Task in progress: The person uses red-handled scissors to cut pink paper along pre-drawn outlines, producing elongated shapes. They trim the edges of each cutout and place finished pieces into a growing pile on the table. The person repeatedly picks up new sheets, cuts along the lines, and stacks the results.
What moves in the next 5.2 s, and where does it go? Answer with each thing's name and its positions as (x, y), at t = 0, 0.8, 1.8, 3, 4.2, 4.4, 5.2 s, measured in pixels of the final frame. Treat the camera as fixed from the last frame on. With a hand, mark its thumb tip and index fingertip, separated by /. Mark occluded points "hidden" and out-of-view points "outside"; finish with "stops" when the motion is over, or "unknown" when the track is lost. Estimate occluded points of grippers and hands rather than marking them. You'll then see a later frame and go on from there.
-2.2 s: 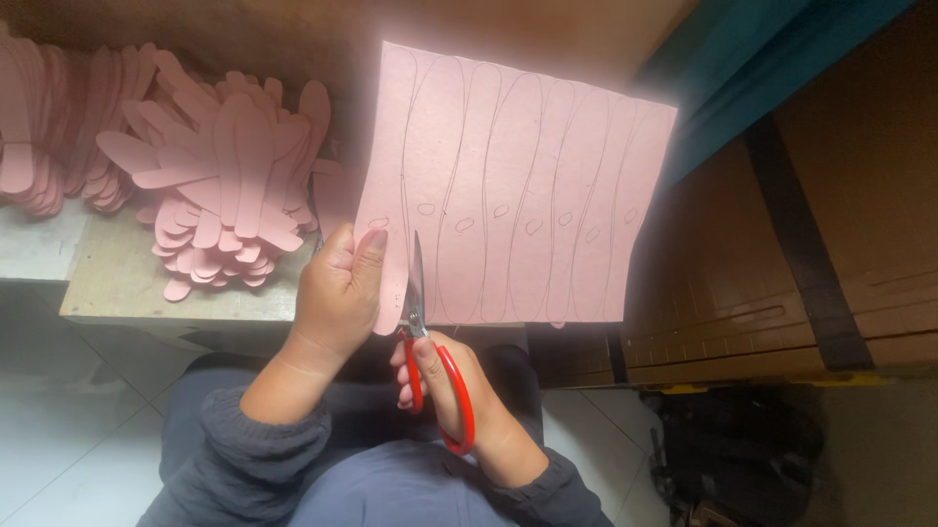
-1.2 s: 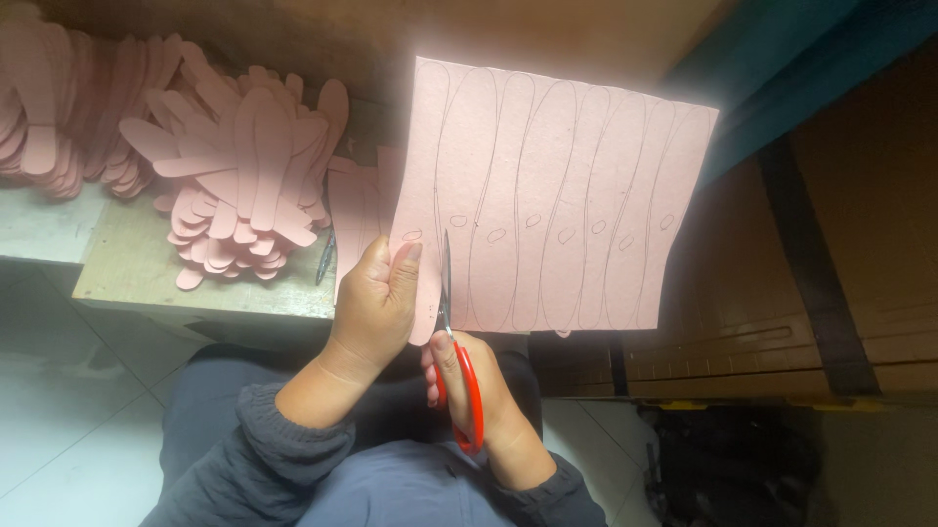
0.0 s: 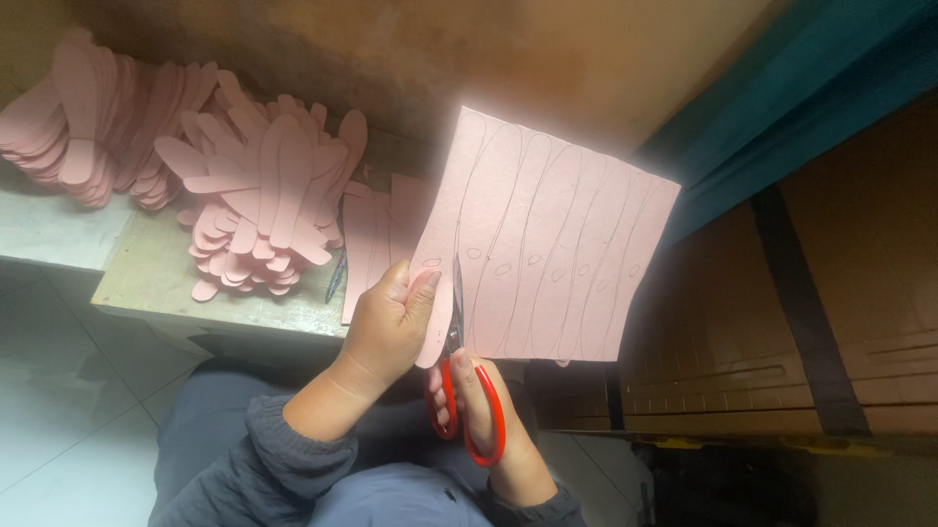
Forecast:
red-handled scissors: (457, 351) (434, 357) (418, 361) (409, 357) (434, 372) stops
pink sheet with drawn outlines: (551, 243) (513, 240) (493, 253) (449, 237) (531, 262) stops
elongated pink paper cutout: (437, 255) (401, 243) (393, 243) (347, 244) (412, 285) stops
left hand: (436, 277)/(427, 289) (399, 250)/(395, 264) (389, 252)/(384, 264) (335, 235)/(340, 262) (401, 278)/(395, 303) stops
right hand: (463, 350)/(437, 387) (422, 356)/(425, 391) (422, 360)/(398, 402) (419, 357)/(399, 413) (400, 400)/(393, 387) (402, 385)/(399, 373) (432, 378)/(422, 379)

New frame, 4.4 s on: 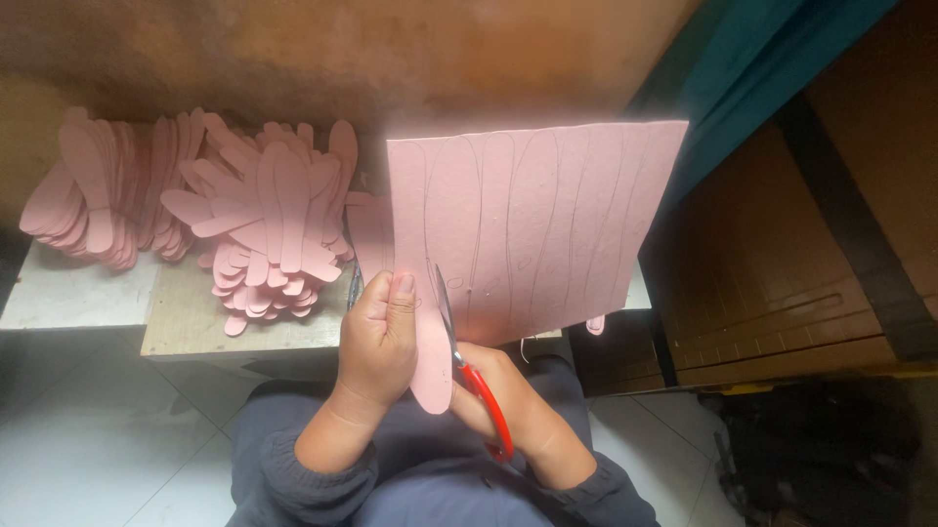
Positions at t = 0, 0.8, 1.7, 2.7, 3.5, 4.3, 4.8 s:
red-handled scissors: (460, 363) (466, 359) (445, 365) (459, 372) (474, 381) (486, 387) (444, 304)
pink sheet with drawn outlines: (533, 234) (532, 233) (480, 227) (500, 249) (524, 251) (515, 245) (516, 260)
elongated pink paper cutout: (421, 288) (420, 288) (399, 303) (419, 323) (434, 325) (436, 323) (443, 348)
left hand: (407, 281)/(411, 308) (411, 277)/(414, 304) (371, 249)/(375, 272) (395, 271)/(406, 293) (412, 275)/(422, 300) (411, 275)/(424, 294) (410, 269)/(416, 288)
right hand: (431, 383)/(427, 371) (460, 370)/(452, 373) (446, 378)/(454, 382) (432, 378)/(424, 378) (438, 377)/(430, 379) (447, 367)/(438, 369) (438, 374)/(434, 371)

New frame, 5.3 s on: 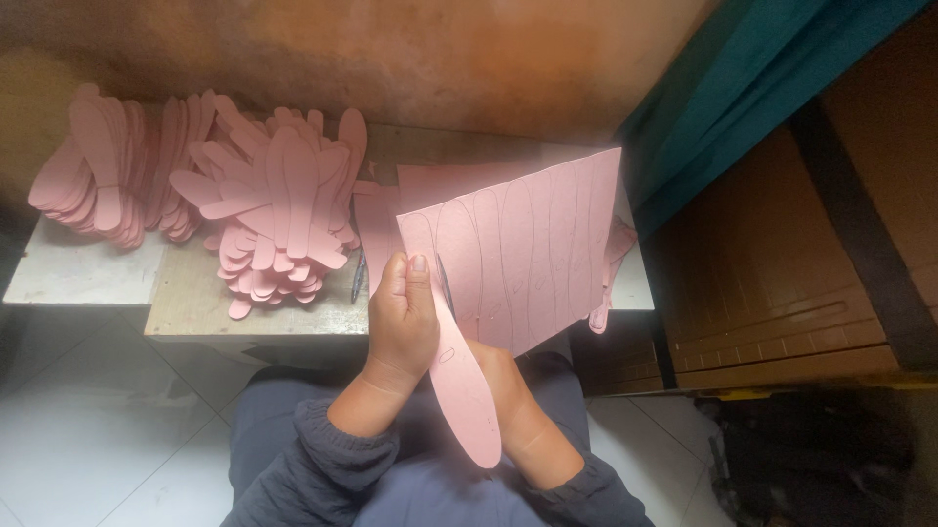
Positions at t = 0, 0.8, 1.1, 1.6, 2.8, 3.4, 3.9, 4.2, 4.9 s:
red-handled scissors: (448, 296) (464, 285) (460, 285) (455, 281) (445, 284) (451, 298) (454, 281) (465, 275) (471, 277)
pink sheet with drawn outlines: (525, 255) (544, 265) (536, 267) (528, 263) (513, 264) (519, 235) (516, 214) (546, 218) (503, 199)
elongated pink paper cutout: (450, 344) (464, 363) (463, 361) (460, 356) (463, 368) (455, 345) (454, 323) (464, 335) (455, 342)
left hand: (420, 260)/(424, 284) (440, 273)/(444, 293) (438, 272)/(445, 295) (433, 269)/(438, 293) (418, 260)/(433, 272) (413, 243)/(428, 255) (413, 219)/(425, 232) (432, 222)/(447, 236) (430, 222)/(449, 221)
right hand: (443, 368)/(443, 365) (446, 365)/(446, 361) (445, 365)/(448, 361) (443, 364)/(448, 359) (446, 369)/(443, 367) (436, 324)/(435, 328) (439, 298)/(434, 311) (443, 298)/(447, 301) (457, 289)/(451, 290)

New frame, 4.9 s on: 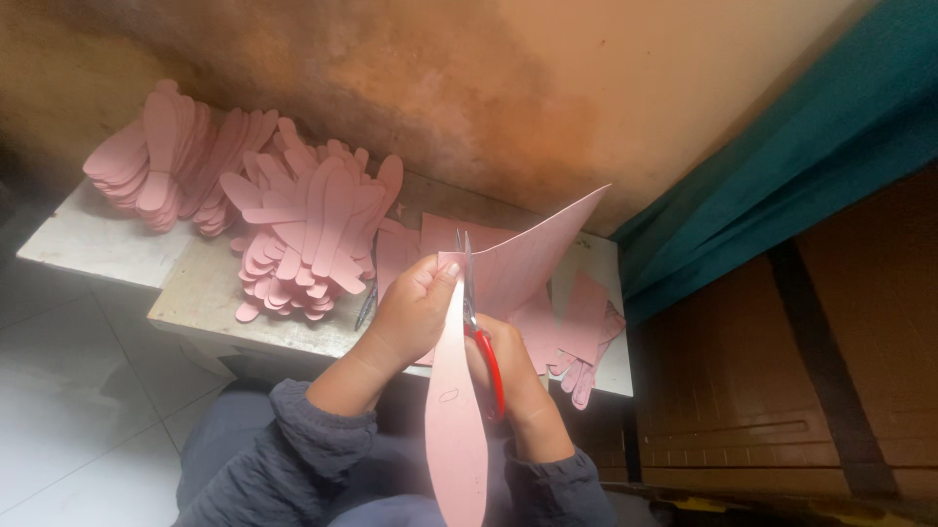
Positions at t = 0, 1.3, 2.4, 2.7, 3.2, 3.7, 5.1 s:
pink sheet with drawn outlines: (522, 263) (524, 281) (547, 320) (545, 334) (549, 335) (537, 336) (528, 341)
elongated pink paper cutout: (450, 386) (429, 407) (394, 403) (378, 392) (373, 376) (354, 281) (348, 243)
left hand: (453, 269)/(468, 272) (452, 272)/(452, 288) (461, 287)/(463, 294) (459, 288)/(463, 296) (438, 281)/(450, 286) (463, 263)/(470, 252) (467, 271)/(484, 271)
right hand: (460, 337)/(453, 337) (457, 351)/(445, 350) (465, 359)/(468, 371) (467, 357)/(480, 369) (475, 341)/(485, 357) (466, 321)/(473, 326) (463, 346)/(468, 372)

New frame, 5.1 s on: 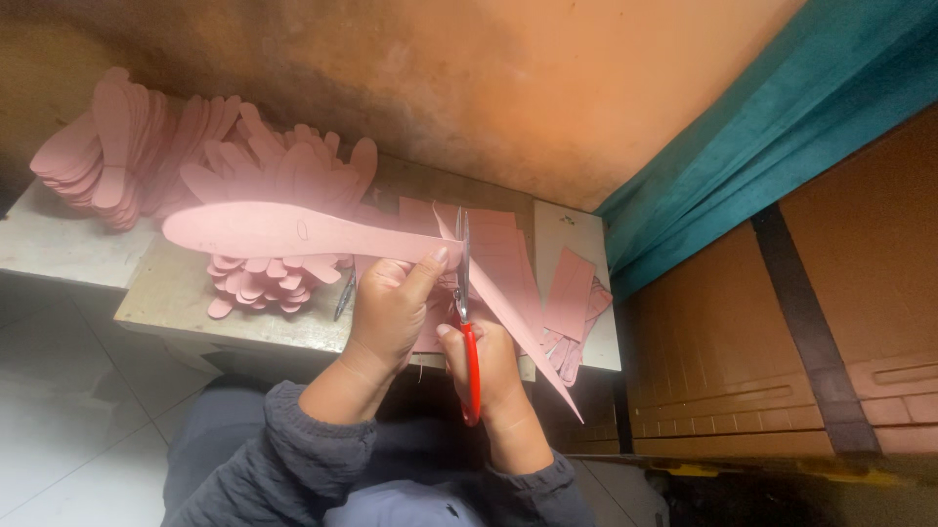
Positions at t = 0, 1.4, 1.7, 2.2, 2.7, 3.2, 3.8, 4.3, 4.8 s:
red-handled scissors: (465, 319) (460, 320) (458, 326) (453, 324) (476, 308) (461, 323) (499, 340) (516, 343) (542, 340)
pink sheet with drawn outlines: (513, 322) (524, 315) (526, 317) (522, 313) (533, 291) (533, 291) (533, 291) (532, 282) (539, 237)
elongated pink paper cutout: (315, 231) (344, 182) (364, 178) (387, 173) (393, 203) (272, 193) stops
left hand: (442, 254)/(460, 253) (438, 267)/(434, 277) (435, 276)/(427, 281) (434, 274)/(439, 274) (403, 303)/(389, 295) (273, 253)/(258, 259) (469, 321)/(487, 297) (469, 302)/(489, 283) (458, 238)/(477, 224)
right hand: (445, 331)/(452, 356) (449, 335)/(458, 356) (447, 342)/(456, 360) (444, 340)/(450, 355) (464, 318)/(468, 334) (453, 333)/(452, 347) (485, 348)/(479, 361) (500, 350)/(493, 361) (521, 344)/(515, 352)

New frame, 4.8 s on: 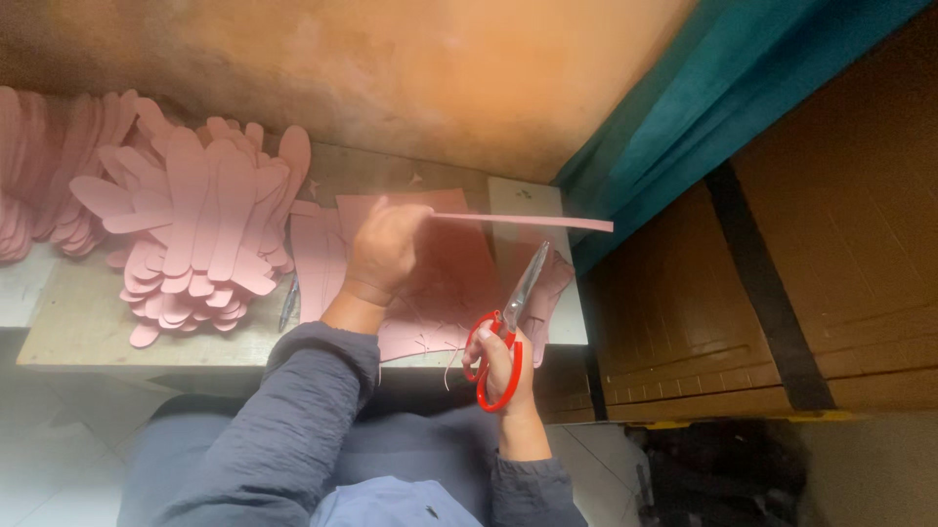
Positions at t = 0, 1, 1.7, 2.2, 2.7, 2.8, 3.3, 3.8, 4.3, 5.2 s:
red-handled scissors: (506, 325) (547, 211) (510, 207) (540, 236) (554, 261) (509, 269) (432, 305) (425, 321) (439, 329) (446, 336)
pink sheet with drawn outlines: (491, 220) (377, 93) (314, 90) (313, 123) (355, 122) (310, 133) (253, 93) (310, 123) (323, 125) (343, 125)
left hand: (407, 229)/(425, 212) (377, 247)/(374, 270) (364, 247)/(385, 227) (351, 253)/(378, 227) (378, 270)/(392, 282) (391, 267)/(404, 258) (338, 251)/(353, 232) (361, 260)/(382, 246) (374, 262)/(394, 249) (382, 266)/(398, 259)
right hand: (485, 331)/(480, 341) (496, 206)/(506, 201) (451, 207)/(467, 213) (484, 237)/(487, 234) (490, 248)/(498, 245) (449, 266)/(465, 256) (400, 319)/(402, 320) (412, 348)/(390, 331) (409, 355)/(407, 330) (425, 345)/(437, 360)

